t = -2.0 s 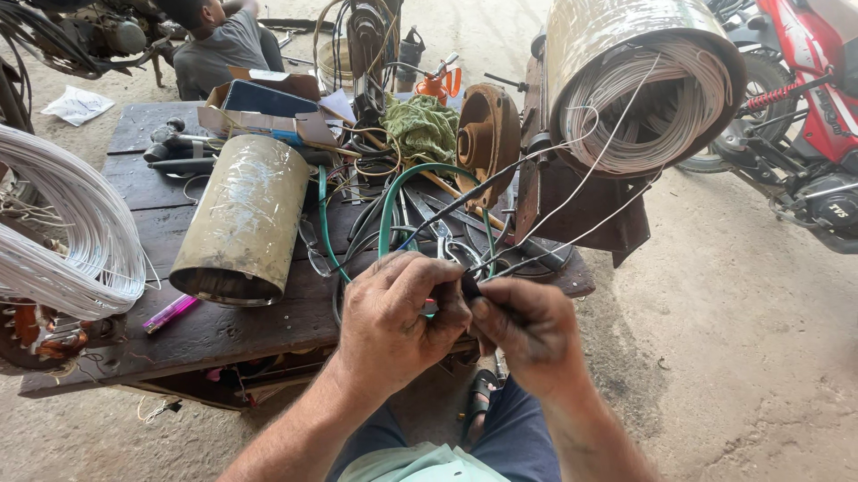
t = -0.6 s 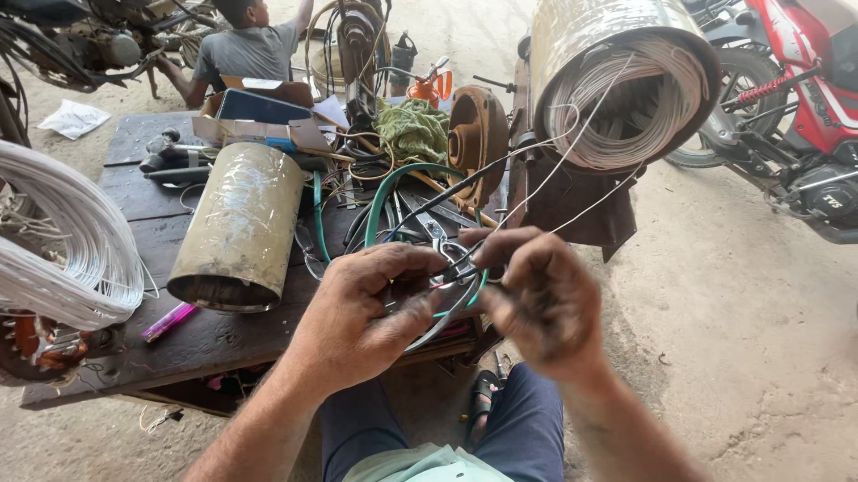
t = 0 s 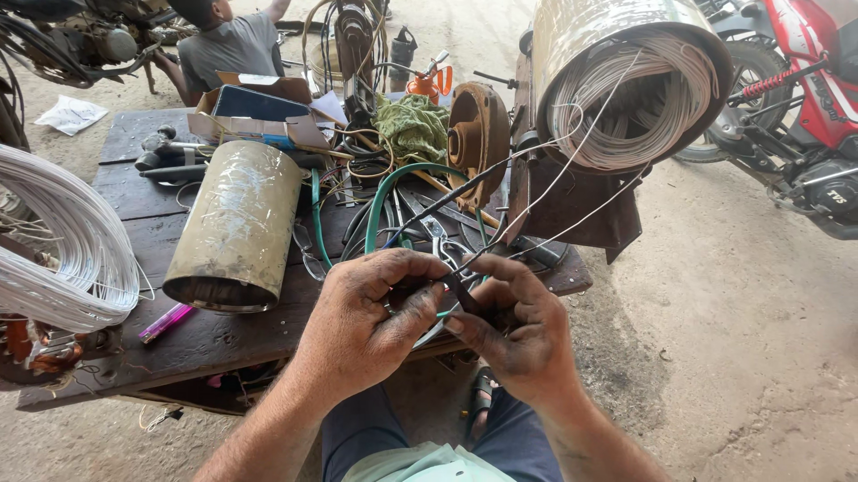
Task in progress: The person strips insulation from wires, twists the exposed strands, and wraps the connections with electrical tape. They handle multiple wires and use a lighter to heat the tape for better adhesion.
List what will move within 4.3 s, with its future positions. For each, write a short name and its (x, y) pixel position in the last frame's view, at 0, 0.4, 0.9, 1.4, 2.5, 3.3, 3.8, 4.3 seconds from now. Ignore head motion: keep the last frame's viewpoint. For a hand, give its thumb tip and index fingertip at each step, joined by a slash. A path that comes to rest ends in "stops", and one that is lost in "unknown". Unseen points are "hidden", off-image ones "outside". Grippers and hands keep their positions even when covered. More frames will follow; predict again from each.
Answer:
white wire leads with black taped splices: (469, 260) (459, 261) (436, 247) (451, 258) (448, 263) (450, 250) (451, 255) (458, 248)
strip of black electrical tape: (463, 293) (481, 296) (433, 239) (444, 264) (432, 240) (446, 270) (460, 257) (475, 245)
left hand: (435, 294)/(440, 271) (433, 287)/(431, 270) (433, 280)/(430, 243) (422, 291)/(426, 261) (430, 286)/(428, 272) (430, 281)/(434, 251) (436, 288)/(425, 284) (440, 272)/(436, 248)
right hand: (458, 327)/(474, 268) (523, 327)/(499, 311) (432, 234)/(431, 225) (472, 285)/(479, 248) (458, 239)/(442, 226) (456, 293)/(440, 253) (484, 270)/(460, 261) (499, 244)/(469, 231)

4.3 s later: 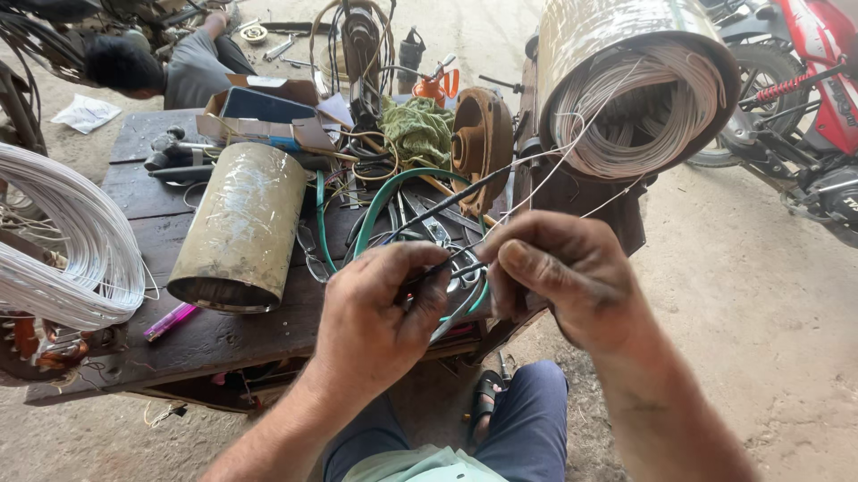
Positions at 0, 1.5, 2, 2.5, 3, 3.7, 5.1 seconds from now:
strip of black electrical tape: (476, 252) (458, 271) (480, 290) (444, 239) (449, 266) (438, 234) (480, 230)
left hand: (441, 278)/(437, 254) (445, 295)/(448, 261) (441, 285)/(434, 264) (445, 276)/(443, 243) (449, 289)/(448, 251) (441, 276)/(441, 246) (448, 269)/(447, 241)
right hand: (499, 252)/(470, 237) (479, 285)/(480, 235) (513, 331)/(494, 316) (465, 231)/(453, 237) (462, 292)/(448, 268) (449, 227)/(438, 211) (501, 231)/(491, 230)

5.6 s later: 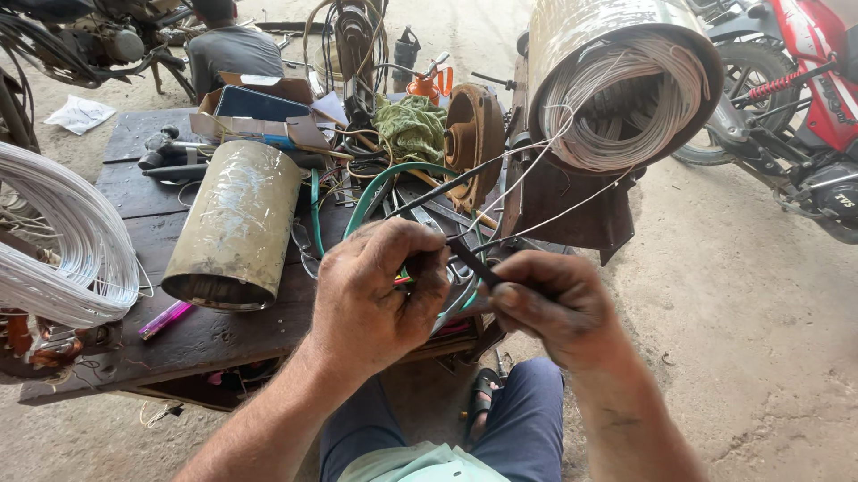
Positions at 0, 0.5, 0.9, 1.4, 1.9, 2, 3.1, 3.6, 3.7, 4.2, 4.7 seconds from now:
strip of black electrical tape: (473, 262) (445, 217) (457, 246) (464, 232) (470, 223) (446, 246) (470, 215) (479, 218) (463, 239) (486, 225) (458, 212)
left hand: (443, 260)/(437, 238) (441, 260)/(439, 224) (448, 266)/(443, 235) (443, 263)/(434, 254) (447, 257)/(443, 230) (444, 261)/(443, 229) (450, 257)/(445, 250) (450, 250)/(447, 224) (448, 260)/(448, 232) (444, 244)/(434, 232) (451, 242)/(445, 220)
right hand: (502, 293)/(485, 285) (461, 206)/(449, 213) (475, 266)/(462, 219) (484, 242)/(471, 235) (504, 227)/(496, 201) (472, 267)/(459, 211) (498, 221)/(477, 224) (501, 212)/(494, 199) (480, 259)/(463, 217) (521, 240)/(507, 238) (446, 200)/(452, 184)

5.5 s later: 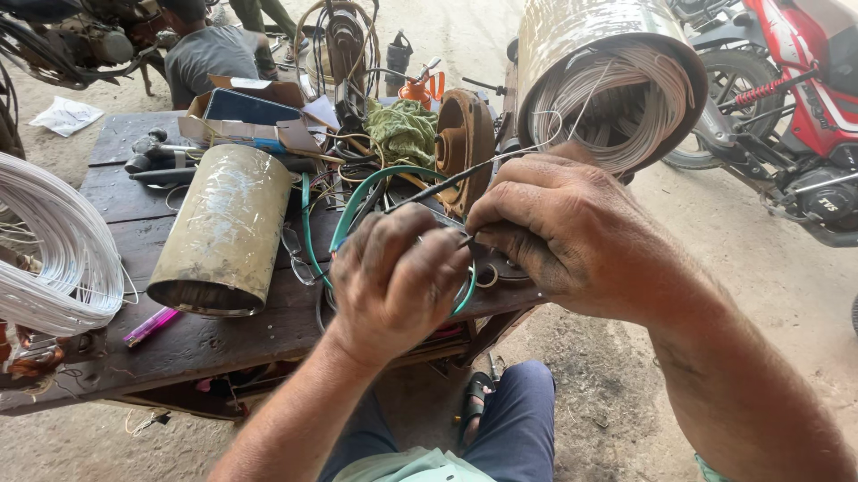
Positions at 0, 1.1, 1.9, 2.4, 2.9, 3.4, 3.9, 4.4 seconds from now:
white wire leads with black taped splices: (468, 240) (454, 248) (445, 255) (452, 249) (452, 250) (445, 262) (449, 255) (451, 253)
strip of black electrical tape: (464, 241) (458, 258) (439, 224) (452, 254) (459, 266) (443, 226) (456, 258) (447, 248)
left hand: (472, 238)/(452, 226) (443, 242)/(428, 226) (428, 215)/(424, 218) (437, 255)/(433, 229) (470, 294)/(458, 285) (434, 225)/(434, 224) (441, 260)/(448, 250) (437, 267)/(442, 255)
right hand: (480, 249)/(477, 224) (477, 255)/(468, 233) (460, 302)/(453, 237) (474, 255)/(468, 232) (465, 251)/(465, 229) (454, 305)/(448, 241) (465, 257)/(462, 236) (466, 251)/(461, 235)

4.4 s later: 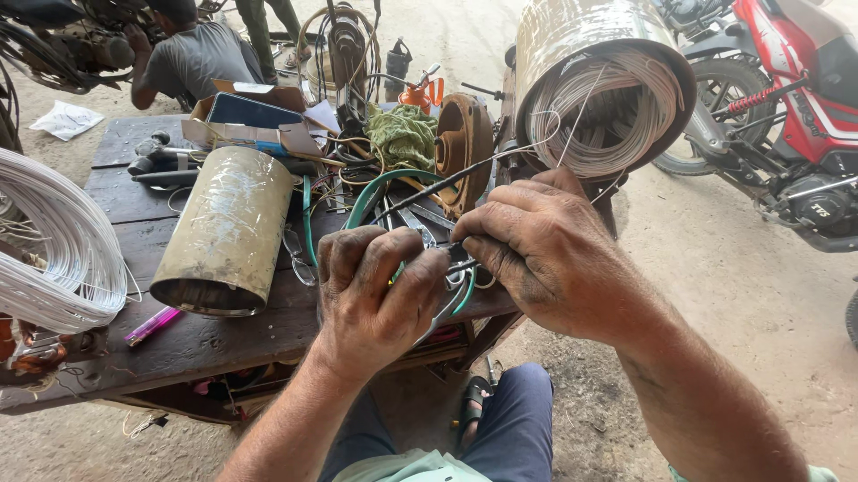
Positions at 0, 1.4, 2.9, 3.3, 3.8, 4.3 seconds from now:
white wire leads with black taped splices: (450, 252) (433, 262) (455, 257) stops
left hand: (436, 265)/(442, 253) (418, 262)/(414, 246) (434, 278)/(440, 256) (432, 266)/(437, 247) (445, 263)/(428, 259) (432, 291)/(412, 238)
right hand: (466, 249)/(461, 234) (444, 285)/(442, 251) (468, 267)/(463, 238) (474, 260)/(477, 239) (470, 274)/(478, 242) (481, 306)/(483, 303)

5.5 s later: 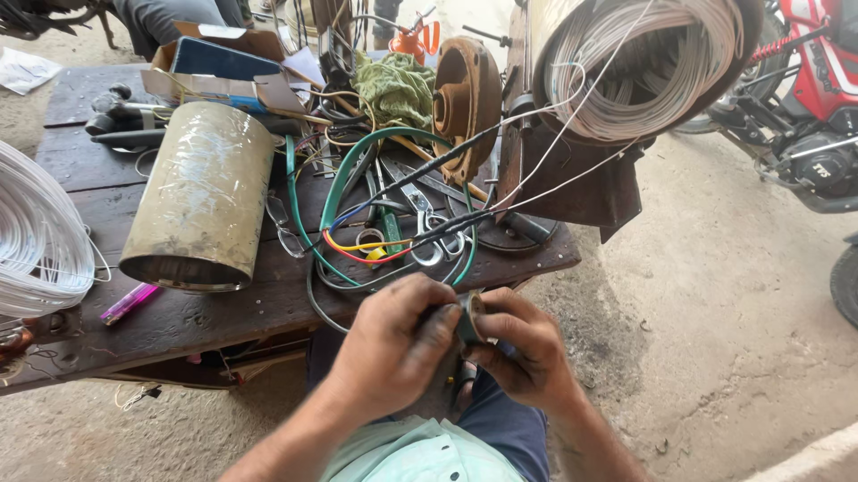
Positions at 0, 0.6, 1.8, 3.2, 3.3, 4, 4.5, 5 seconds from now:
white wire leads with black taped splices: (456, 224) (457, 218) (453, 221) (464, 232) (465, 234) (448, 230) (398, 229) (407, 241)
roll of black electrical tape: (471, 320) (473, 261) (418, 229) (438, 274) (437, 278) (410, 226) (394, 264) (396, 273)
left hand: (451, 315)/(449, 306) (409, 252)/(406, 224) (400, 281)/(387, 195) (415, 265)/(416, 244) (419, 268)/(417, 246) (397, 286)/(401, 259) (359, 258)/(350, 249) (377, 260)/(365, 249)
right hand: (465, 351)/(466, 326) (471, 297)/(460, 267) (422, 268)/(418, 249) (434, 303)/(428, 286) (434, 311)/(428, 291) (416, 265)/(456, 193) (401, 256)/(373, 221) (400, 263)/(386, 249)

